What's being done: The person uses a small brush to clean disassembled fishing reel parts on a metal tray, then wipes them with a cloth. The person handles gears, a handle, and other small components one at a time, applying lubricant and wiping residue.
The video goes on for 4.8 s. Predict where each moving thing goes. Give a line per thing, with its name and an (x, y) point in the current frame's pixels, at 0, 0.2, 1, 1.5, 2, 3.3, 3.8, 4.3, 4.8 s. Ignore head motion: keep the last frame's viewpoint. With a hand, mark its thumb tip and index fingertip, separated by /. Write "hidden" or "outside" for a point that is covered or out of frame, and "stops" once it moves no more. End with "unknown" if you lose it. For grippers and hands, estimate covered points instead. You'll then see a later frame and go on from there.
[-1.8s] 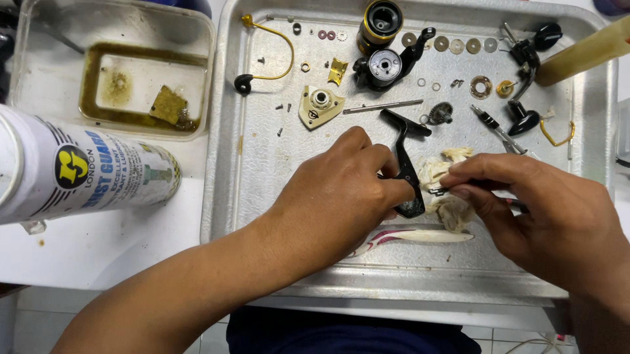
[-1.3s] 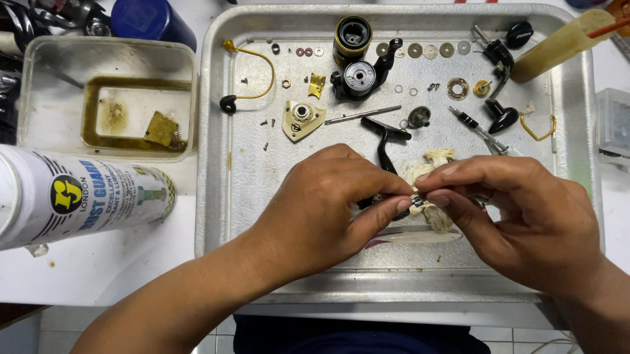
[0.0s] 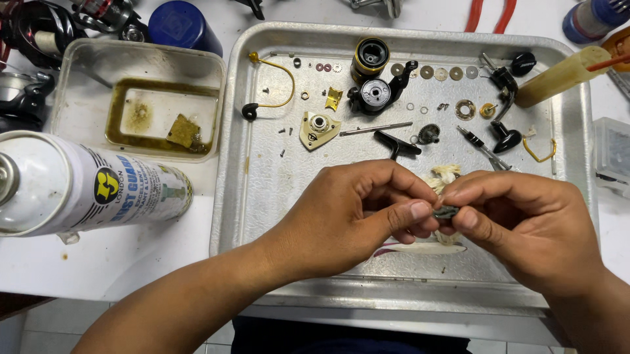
small grey metal gear: (445, 211) (444, 211) (446, 212) (447, 211) (442, 216) (409, 220) (400, 213) (404, 208) (407, 204)
black reel body with foot: (396, 150) (396, 150) (396, 150) (396, 150) (396, 150) (397, 192) (392, 185) (385, 166) (391, 165)
left hand: (427, 208)/(434, 202) (426, 208)/(434, 201) (436, 229)/(438, 216) (433, 219)/(433, 194) (428, 212)/(428, 159) (383, 226)/(416, 189) (383, 229)/(412, 186) (386, 225)/(412, 180) (401, 220)/(416, 176)
right hand: (456, 222)/(451, 203) (457, 220)/(450, 201) (460, 214)/(454, 203) (458, 217)/(454, 202) (448, 234)/(455, 200) (410, 234)/(416, 213) (417, 228)/(419, 215) (410, 229)/(414, 208) (417, 224)/(420, 203)

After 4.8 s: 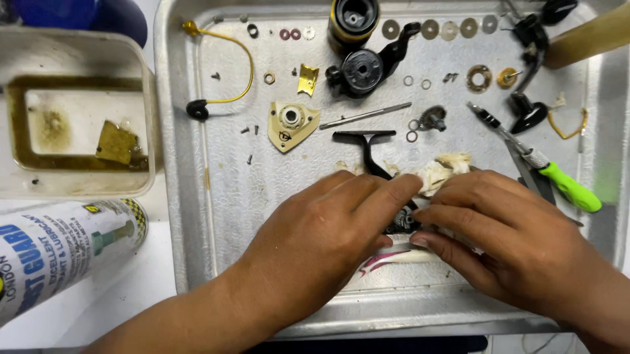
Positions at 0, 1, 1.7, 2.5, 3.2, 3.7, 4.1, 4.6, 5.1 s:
left hand: (399, 242)/(415, 187) (380, 248)/(413, 191) (362, 242)/(401, 201) (374, 229)/(397, 206) (366, 248)/(405, 198) (367, 239)/(412, 194) (370, 232)/(412, 195) (369, 240)/(411, 197) (382, 230)/(413, 198)
right hand: (417, 241)/(420, 216) (417, 237)/(415, 218) (403, 237)/(414, 215) (412, 237)/(405, 218) (422, 235)/(397, 212) (427, 231)/(404, 214) (428, 232)/(409, 217) (433, 232)/(405, 214) (429, 231)/(403, 217)

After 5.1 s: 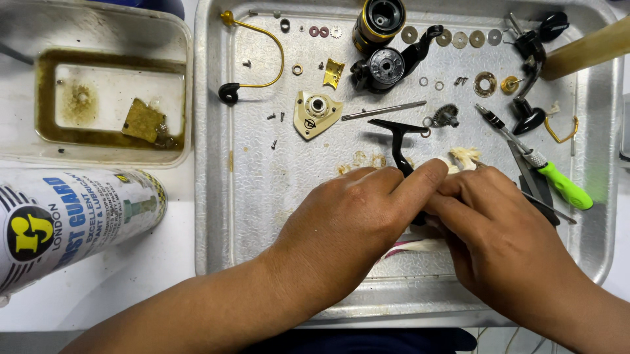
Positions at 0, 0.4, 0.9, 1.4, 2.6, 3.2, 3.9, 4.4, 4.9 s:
black reel body with foot: (403, 163) (401, 163) (396, 163) (389, 163) (416, 175) (439, 196) (461, 182) stops
crumpled stained white cloth: (463, 158) (463, 158) (463, 158) (463, 158) (463, 158) (463, 158) (580, 212) (543, 223) (496, 216)
left hand: (401, 213)/(434, 180) (389, 222)/(433, 177) (382, 232)/(429, 180) (402, 208)/(430, 180) (399, 236)/(434, 169) (404, 238)/(432, 170) (541, 210)/(521, 206) (504, 218)/(553, 201) (384, 173)/(431, 153)
right hand: (442, 219)/(417, 205) (444, 218)/(417, 202) (435, 214)/(431, 202) (428, 213)/(430, 203) (430, 216)/(435, 201) (533, 160)/(530, 147) (564, 210)/(571, 207) (549, 221)/(554, 211) (505, 195)/(505, 178)

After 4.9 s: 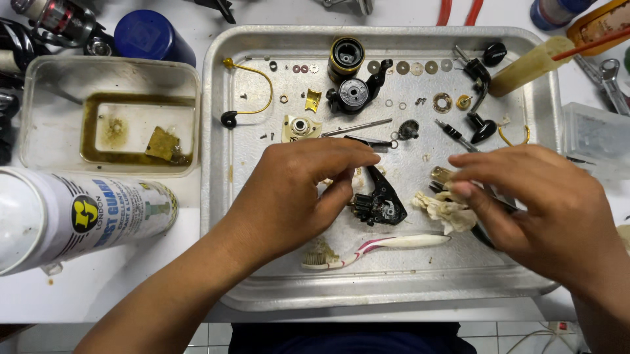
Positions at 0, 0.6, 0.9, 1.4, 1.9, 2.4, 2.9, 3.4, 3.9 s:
dark drive gear with shaft: (408, 130) (408, 132) (422, 138) (440, 216) (422, 216) (420, 217) (397, 176) (394, 173) (401, 186)
thin red-handled brush: (589, 46) (589, 46) (589, 46) (589, 46) (589, 46) (589, 46) (629, 28) (617, 36) (583, 122)
yellowish translucent grease tube: (531, 67) (531, 67) (531, 67) (531, 67) (531, 67) (531, 67) (531, 67) (526, 91) (529, 88)
left hand: (345, 176)/(378, 159) (335, 175)/(358, 157) (367, 177)/(383, 147) (426, 218)/(445, 183) (407, 216)/(431, 193) (405, 214)/(431, 194) (386, 183)/(401, 159) (383, 180)/(397, 158) (387, 185)/(401, 174)
right hand: (452, 193)/(451, 180) (404, 147)/(404, 119) (418, 164)/(422, 123) (439, 241)/(474, 209) (421, 252)/(446, 205) (422, 252)/(444, 203) (624, 13)/outside outside outside/(626, 109)

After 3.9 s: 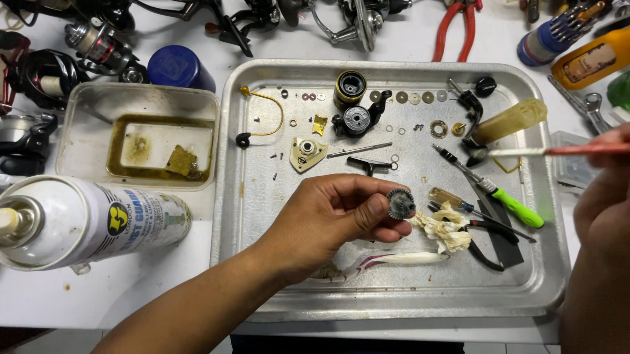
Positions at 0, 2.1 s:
thin red-handled brush: (571, 150) (492, 243)
right hand: outside/(607, 140) (554, 284)/(543, 261)

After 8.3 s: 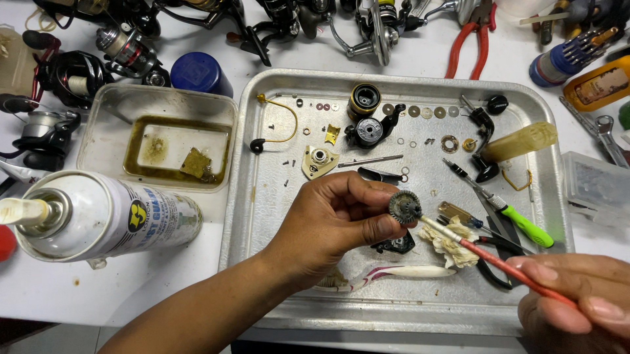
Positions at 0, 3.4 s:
dark drive gear with shaft: (405, 206) (411, 224)
thin red-handled brush: (502, 265) (489, 275)
left hand: (395, 232)/(378, 209) (400, 250)/(386, 224)
right hand: (591, 315)/(566, 272) (540, 325)/(522, 282)

